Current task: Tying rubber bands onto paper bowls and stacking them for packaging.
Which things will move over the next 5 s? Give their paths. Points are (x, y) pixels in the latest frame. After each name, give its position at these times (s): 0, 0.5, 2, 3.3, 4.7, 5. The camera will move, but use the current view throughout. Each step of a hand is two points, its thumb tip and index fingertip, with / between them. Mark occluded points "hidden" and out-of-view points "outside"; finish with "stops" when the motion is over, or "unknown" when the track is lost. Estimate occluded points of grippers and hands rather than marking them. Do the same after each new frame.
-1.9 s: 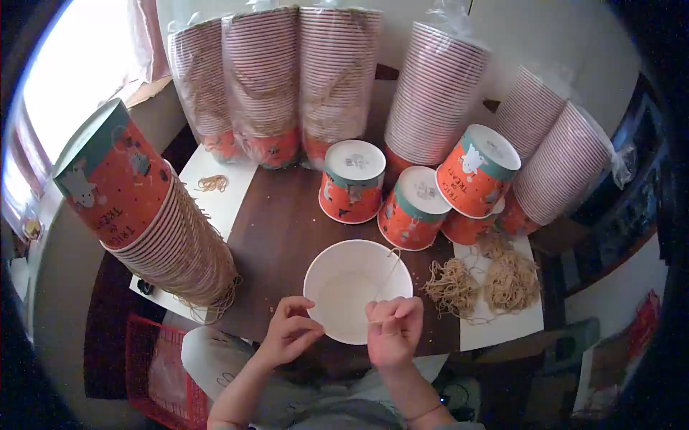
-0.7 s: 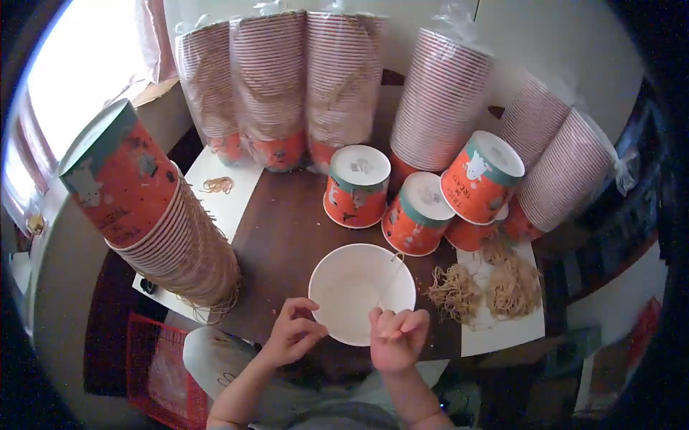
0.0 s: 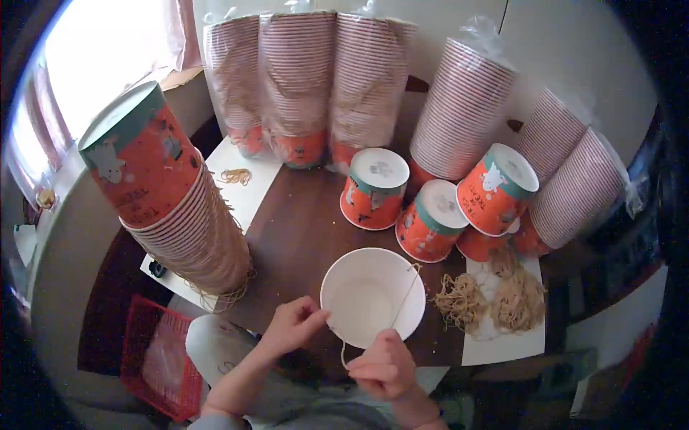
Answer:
orange Halloween paper bowl: (372, 298) (350, 245) (142, 147) (134, 147) stops
orange Halloween paper bowl: (375, 189) (375, 189) (375, 189) (347, 239) (362, 322) (349, 328)
tan elastic string: (395, 320) (361, 362) hidden hidden hidden hidden
left hand: (319, 310)/(315, 315) (296, 298)/(290, 298) (100, 161)/(83, 137) (291, 216)/(287, 217) (302, 333)/(322, 314) (291, 333)/(313, 322)
right hand: (353, 368)/(360, 367) (308, 415)/(304, 417) (304, 353)/(301, 340) (318, 357)/(323, 340) (425, 295)/(426, 292) (403, 315)/(417, 310)

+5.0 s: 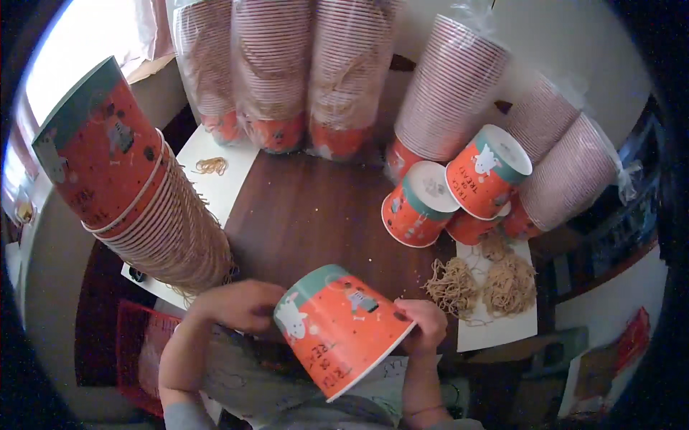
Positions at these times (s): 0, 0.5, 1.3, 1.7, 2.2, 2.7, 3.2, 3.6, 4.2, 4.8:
orange Halloween paper bowl: (342, 328) (302, 371) (304, 383) (311, 386) (333, 355) (348, 304) (356, 304) (361, 306) (367, 313) (367, 313)
tan elastic string: hidden hidden hidden hidden hidden hidden hidden (440, 278) (411, 281) (419, 268)
left hand: (281, 334)/(303, 321) (322, 343)/(333, 334) (319, 362)/(326, 353) (322, 362)/(330, 351) (288, 260)/(284, 254) (290, 267)/(293, 259) (303, 291)/(310, 266) (313, 282)/(322, 258) (374, 290)/(377, 266) (402, 269)/(398, 263)
right hand: (398, 310)/(412, 304) (341, 349)/(352, 337) (340, 354)/(348, 362) (341, 354)/(351, 358) (366, 318)/(366, 310) (394, 269)/(395, 260) (437, 287)/(437, 280) (440, 279)/(442, 275) (416, 276)/(418, 269) (430, 267)/(433, 264)

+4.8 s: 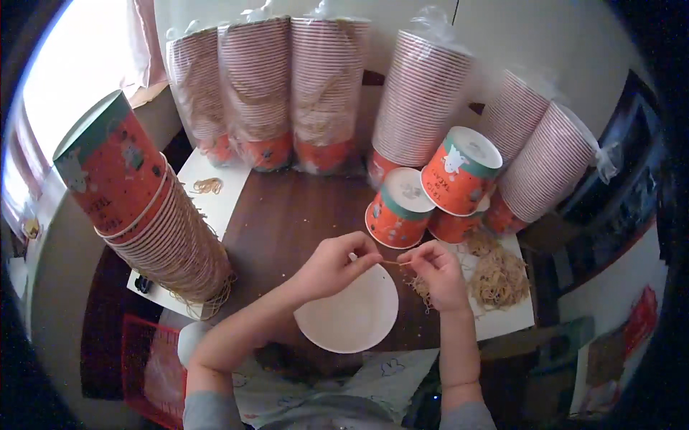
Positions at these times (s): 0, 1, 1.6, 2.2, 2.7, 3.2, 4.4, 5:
tan elastic string: (395, 262) (331, 197) (349, 245) (388, 307) (386, 308) (385, 310) (314, 306) (316, 308)
left hand: (378, 262)/(375, 258) (231, 121)/(236, 125) (315, 184)/(314, 181) (294, 330)/(298, 325) (293, 333)/(299, 327) (297, 335)/(299, 328) (308, 316)/(314, 309) (298, 310)/(304, 310)
right hand: (407, 261)/(409, 258) (570, 264)/(568, 264) (499, 253)/(501, 251) (318, 327)/(316, 322) (313, 326)/(313, 322) (311, 328)/(311, 325) (332, 305)/(319, 305) (326, 310)/(326, 303)

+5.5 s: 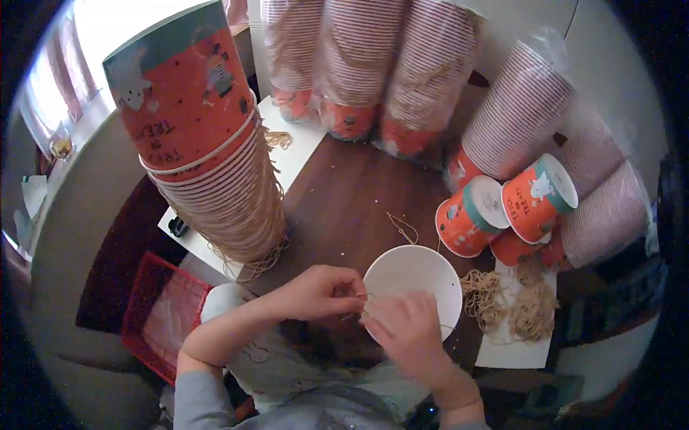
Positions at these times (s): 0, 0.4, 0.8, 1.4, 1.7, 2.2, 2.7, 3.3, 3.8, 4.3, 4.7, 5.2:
left hand: (359, 305)/(360, 301) (364, 299)/(359, 293) (345, 307)/(344, 293) (352, 306)/(360, 296) (356, 310)/(366, 298) (360, 306)/(363, 307) (360, 306)/(364, 312) (360, 306)/(365, 312) (360, 317)/(369, 312) (360, 308)/(361, 304) (358, 299)/(358, 302) (362, 317)/(365, 308)
right hand: (360, 330)/(367, 317) (362, 314)/(370, 292) (370, 308)/(380, 290) (368, 309)/(379, 292) (369, 308)/(381, 292) (371, 308)/(381, 295) (367, 318)/(372, 312) (367, 318)/(370, 310) (376, 311)/(380, 305) (377, 314)/(381, 308) (388, 309)/(390, 306) (389, 312)/(391, 309)

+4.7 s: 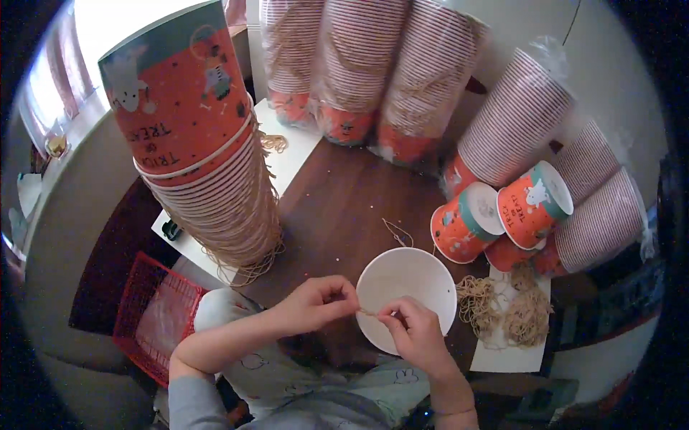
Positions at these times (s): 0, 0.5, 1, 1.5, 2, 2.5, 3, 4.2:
tan elastic string: (369, 313) (369, 318) (368, 317) (367, 314) (366, 316) (370, 318) (397, 306) (413, 331)
left hand: (355, 306)/(354, 308) (359, 323)/(362, 315) (359, 317)/(362, 312) (351, 300)/(352, 297) (349, 292)/(347, 291) (358, 321)/(362, 311) (357, 316)/(354, 309) (356, 317)/(358, 312)
right hand: (384, 315)/(386, 313) (385, 318)/(388, 315) (375, 321)/(380, 314) (374, 320)/(379, 314) (378, 322)/(381, 318) (372, 320)/(376, 311) (424, 294)/(428, 280) (446, 292)/(447, 280)

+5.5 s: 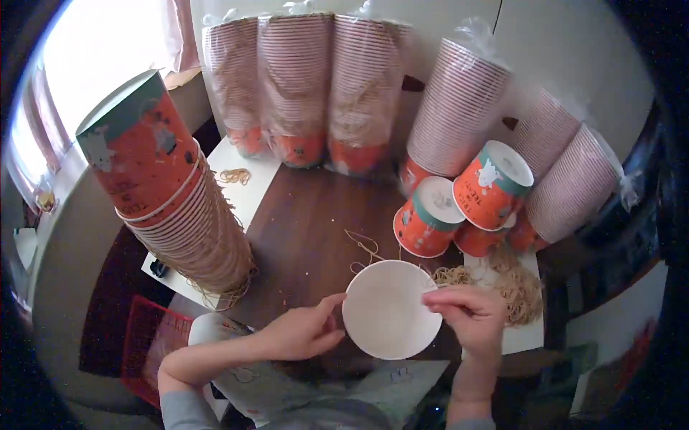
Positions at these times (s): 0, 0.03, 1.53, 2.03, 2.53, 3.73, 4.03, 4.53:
tan elastic string: (427, 304) (422, 307) (362, 322) (361, 316) (360, 316) (345, 320) (349, 314) (359, 314)
left hand: (342, 327)/(344, 290) (342, 329)/(346, 295) (341, 325)/(336, 316) (338, 328)/(340, 317) (331, 320)/(333, 309) (318, 324)/(318, 318) (297, 305)/(297, 310) (351, 324)/(359, 315)
right hand: (450, 301)/(449, 289) (441, 303)/(439, 293) (381, 331)/(381, 317) (353, 325)/(348, 317) (357, 320)/(360, 314) (357, 323)/(355, 313) (372, 325)/(369, 310) (375, 316)/(361, 311)

